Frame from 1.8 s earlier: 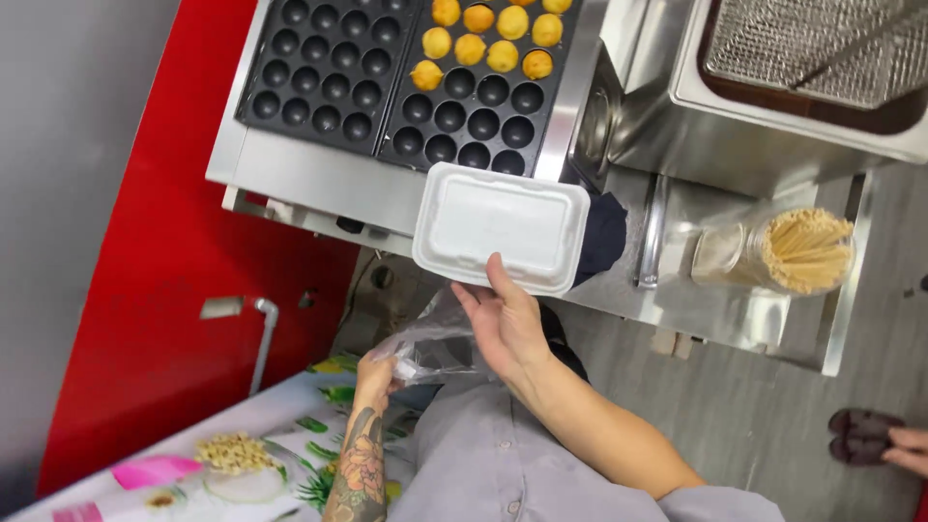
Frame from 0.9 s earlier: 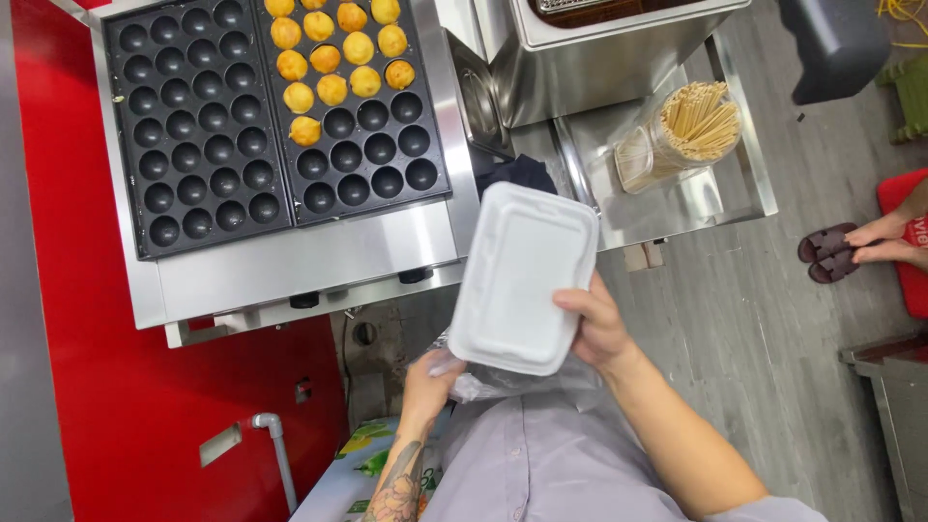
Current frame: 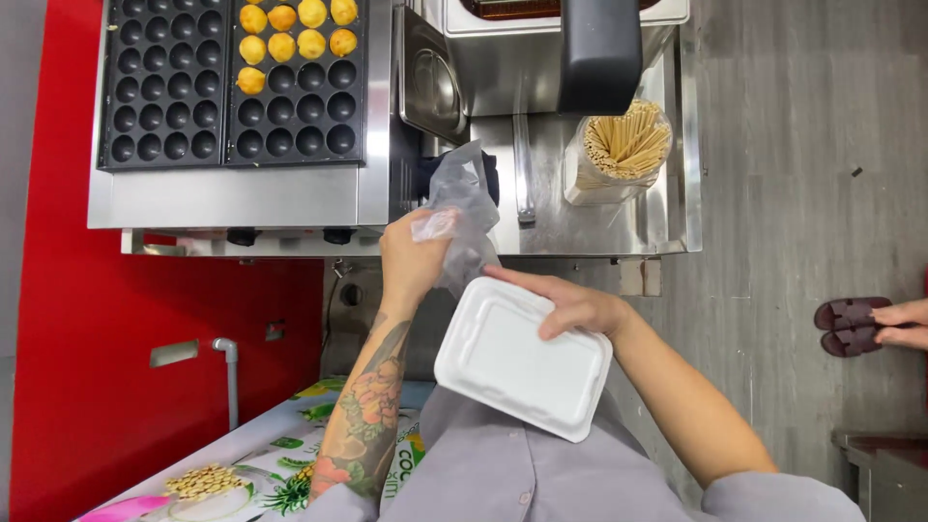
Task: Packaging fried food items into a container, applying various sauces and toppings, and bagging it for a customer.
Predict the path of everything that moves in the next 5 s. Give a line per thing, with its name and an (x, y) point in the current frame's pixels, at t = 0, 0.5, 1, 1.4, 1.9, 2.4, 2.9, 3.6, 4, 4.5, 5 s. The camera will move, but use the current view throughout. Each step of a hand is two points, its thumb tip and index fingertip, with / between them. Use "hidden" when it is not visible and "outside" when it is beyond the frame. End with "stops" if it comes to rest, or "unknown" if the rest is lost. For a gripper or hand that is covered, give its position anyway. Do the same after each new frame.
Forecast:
white foam takeaway box: (522, 357) (513, 257) (514, 254) (562, 244) (562, 264) (486, 290) (512, 245) (499, 262) (510, 247) (512, 243) (521, 239)
clear plastic bag: (460, 215) (427, 209) (433, 216) (504, 247) (568, 272) (485, 273) (510, 234) (498, 257) (505, 248) (504, 241) (514, 237)
left hand: (454, 224)/(445, 217) (421, 289)/(419, 244) (448, 314)/(439, 275) (463, 326)/(463, 316) (516, 286)/(530, 277) (452, 297)/(472, 292) (453, 277)/(494, 282) (469, 322)/(480, 318) (471, 284)/(481, 287) (464, 285)/(452, 302) (438, 230)/(462, 234)
right hand: (546, 337)/(486, 273) (547, 252)/(531, 197) (545, 257)/(534, 215) (569, 263)/(588, 226) (590, 280)/(596, 249) (507, 287)/(512, 262) (528, 248)/(548, 224) (513, 260)/(517, 244) (519, 250)/(526, 247) (551, 243)/(594, 195) (618, 198)/(620, 193)

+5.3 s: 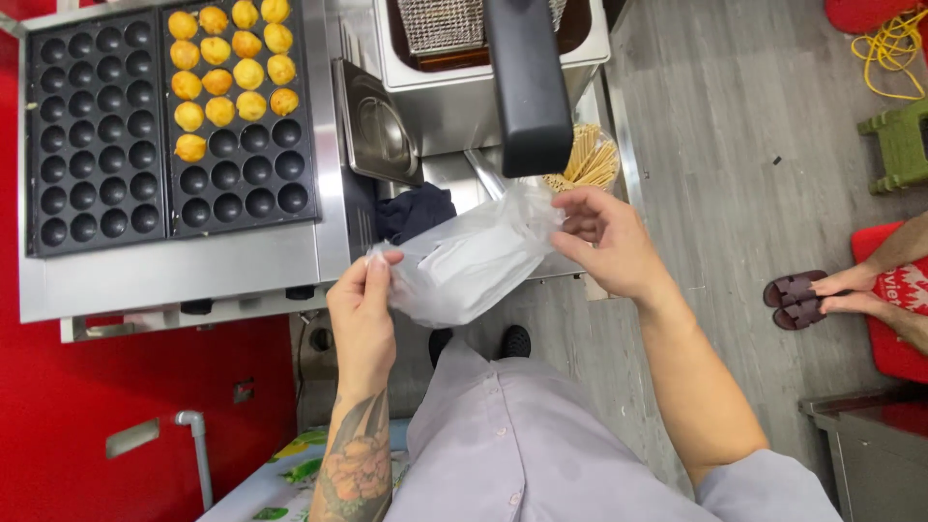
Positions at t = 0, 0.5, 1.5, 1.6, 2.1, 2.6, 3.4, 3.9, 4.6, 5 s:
white foam takeaway box: (476, 264) (480, 258) (467, 256) (467, 260) (455, 268) (433, 258) (451, 269) (567, 319) (853, 197) (756, 178)
clear plastic bag: (471, 258) (470, 252) (453, 249) (454, 248) (446, 255) (421, 248) (460, 252) (581, 322) (873, 210) (790, 172)
left hand: (380, 259)/(402, 260) (395, 280)/(408, 273) (390, 279)/(401, 269) (389, 280)/(399, 269) (413, 309)/(402, 274) (398, 318)/(383, 268) (406, 333)/(408, 276) (655, 416)/(662, 322) outside (921, 189)/(889, 169)
right hand: (561, 227)/(562, 201) (566, 149)/(578, 142) (577, 144)/(569, 135) (568, 147)/(566, 136) (596, 129)/(598, 126) (419, 298)/(400, 289) (548, 276)/(563, 258) (684, 403)/(682, 380) outside/(923, 224) outside

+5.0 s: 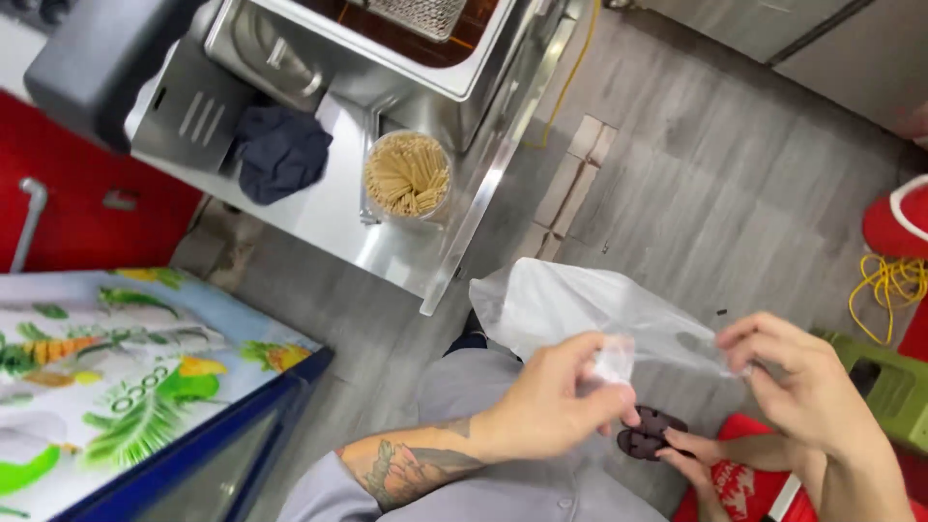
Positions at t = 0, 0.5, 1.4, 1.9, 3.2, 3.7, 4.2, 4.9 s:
white foam takeaway box: (558, 309) (512, 309) (444, 345) (454, 334) (736, 115) outside outside outside
clear plastic bag: (587, 322) (512, 317) (446, 347) (451, 337) (730, 99) outside outside outside
left hand: (625, 402)/(631, 369) (586, 356)/(536, 298) (521, 374)/(461, 325) (514, 382)/(447, 321) (750, 105)/(738, 39) outside outside outside
right hand: (743, 377)/(727, 373) (581, 321)/(569, 317) (358, 153)/(349, 143) (466, 197)/(475, 193) (764, 88)/(757, 33) outside outside outside

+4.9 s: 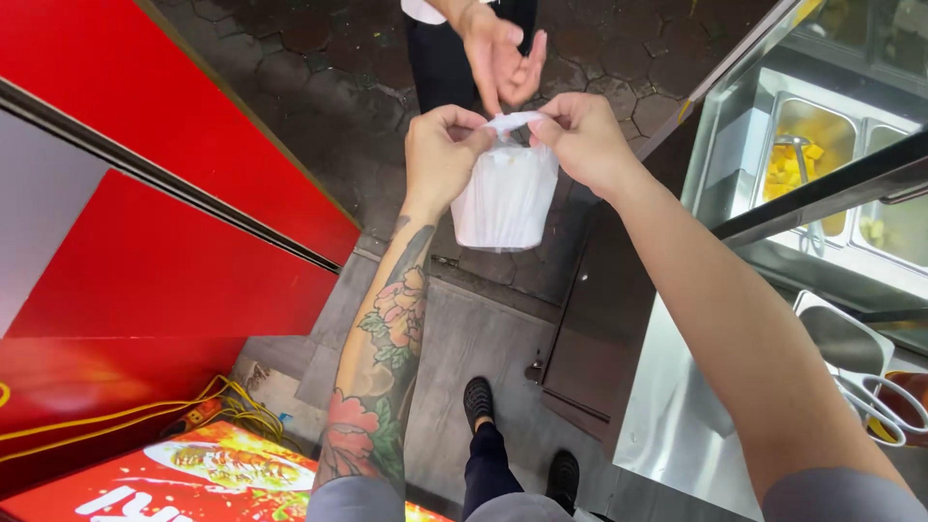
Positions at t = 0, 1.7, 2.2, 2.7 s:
right hand: (531, 124)/(528, 132) (644, 442)/(627, 437) (633, 293)/(630, 256) (596, 517)/(579, 505)

